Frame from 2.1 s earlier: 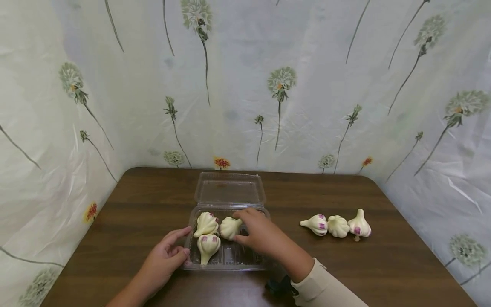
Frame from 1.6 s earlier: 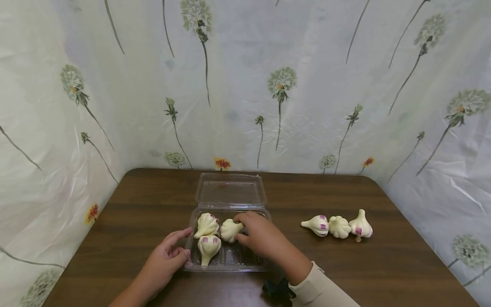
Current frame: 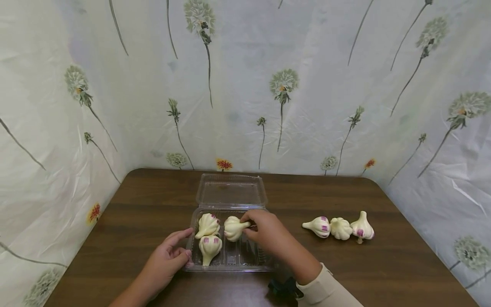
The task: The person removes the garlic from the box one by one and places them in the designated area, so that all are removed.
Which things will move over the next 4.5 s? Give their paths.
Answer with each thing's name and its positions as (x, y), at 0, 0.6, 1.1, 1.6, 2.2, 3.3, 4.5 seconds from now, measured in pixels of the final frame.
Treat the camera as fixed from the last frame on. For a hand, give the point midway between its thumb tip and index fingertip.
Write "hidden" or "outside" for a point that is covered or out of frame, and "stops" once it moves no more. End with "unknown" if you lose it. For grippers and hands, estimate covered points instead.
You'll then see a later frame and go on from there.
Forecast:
white garlic bulb with purple marks: (234, 229) (236, 228) (239, 226) (251, 221) (266, 217) (287, 224) (312, 239)
right hand: (251, 226) (253, 225) (257, 225) (270, 222) (283, 221) (304, 224) (329, 235)

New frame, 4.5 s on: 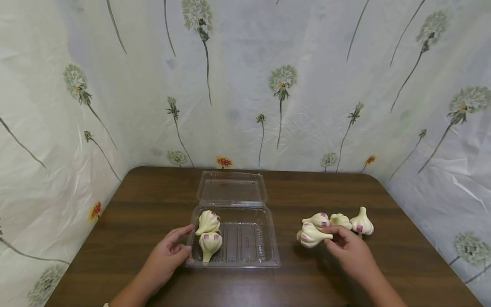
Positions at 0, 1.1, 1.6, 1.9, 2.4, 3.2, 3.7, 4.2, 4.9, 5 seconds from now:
white garlic bulb with purple marks: (311, 235) (319, 242) (320, 242) (320, 242) (308, 237) stops
right hand: (328, 232) (337, 238) (338, 238) (338, 236) (338, 233) (340, 226) (324, 229) (307, 227) (280, 226) (278, 227)

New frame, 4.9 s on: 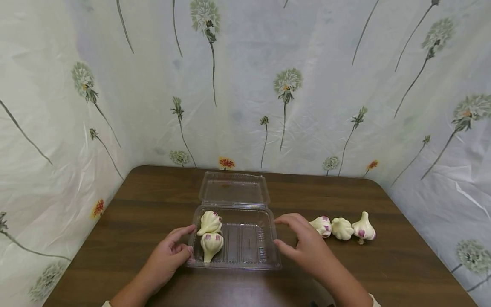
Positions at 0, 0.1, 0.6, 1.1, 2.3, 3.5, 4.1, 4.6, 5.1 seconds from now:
right hand: (283, 228) (280, 229) (265, 230) (250, 233) (230, 238) (220, 240) (221, 242) stops

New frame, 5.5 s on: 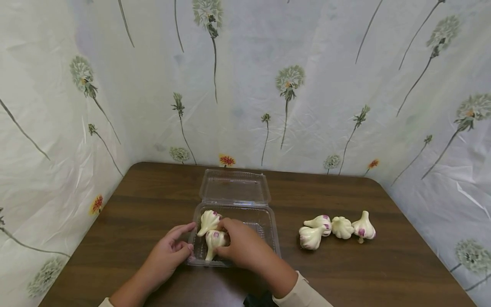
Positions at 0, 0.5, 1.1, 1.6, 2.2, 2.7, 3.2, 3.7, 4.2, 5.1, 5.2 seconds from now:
white garlic bulb with purple marks: (216, 241) (219, 237) (229, 228) (249, 215) (266, 211) (279, 211) (283, 216) (288, 218) (292, 218) (309, 217) (312, 217)
right hand: (227, 238) (229, 232) (240, 225) (260, 214) (277, 211) (290, 210) (293, 214) (298, 216) (302, 216) (319, 214) (322, 214)

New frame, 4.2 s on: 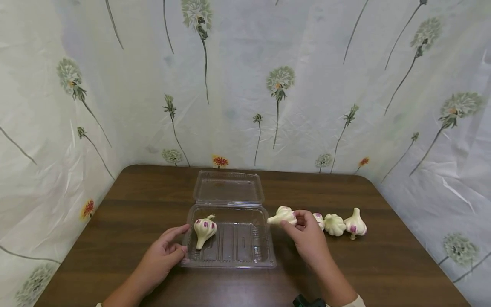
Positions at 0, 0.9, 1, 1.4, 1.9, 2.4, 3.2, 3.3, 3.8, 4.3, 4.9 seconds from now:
white garlic bulb with purple marks: (285, 217) (302, 215) (305, 215) (316, 215) (331, 219) (342, 222) (345, 229) (345, 229) (343, 233) (341, 236) (339, 239)
right hand: (295, 215) (311, 212) (314, 212) (326, 212) (339, 215) (351, 218) (352, 224) (352, 225) (350, 229) stops

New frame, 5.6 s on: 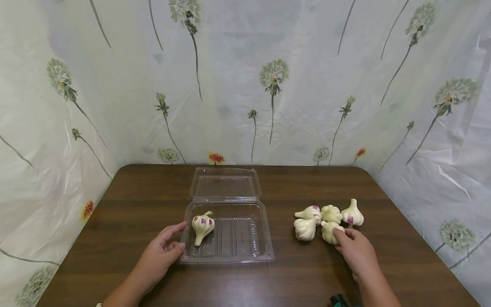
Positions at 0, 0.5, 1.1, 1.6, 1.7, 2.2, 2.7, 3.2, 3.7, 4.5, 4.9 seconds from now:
right hand: (343, 224) (341, 225) (348, 223) (353, 216) (348, 214) (313, 217) (281, 223) (264, 227) (246, 229) (227, 230) (221, 228)

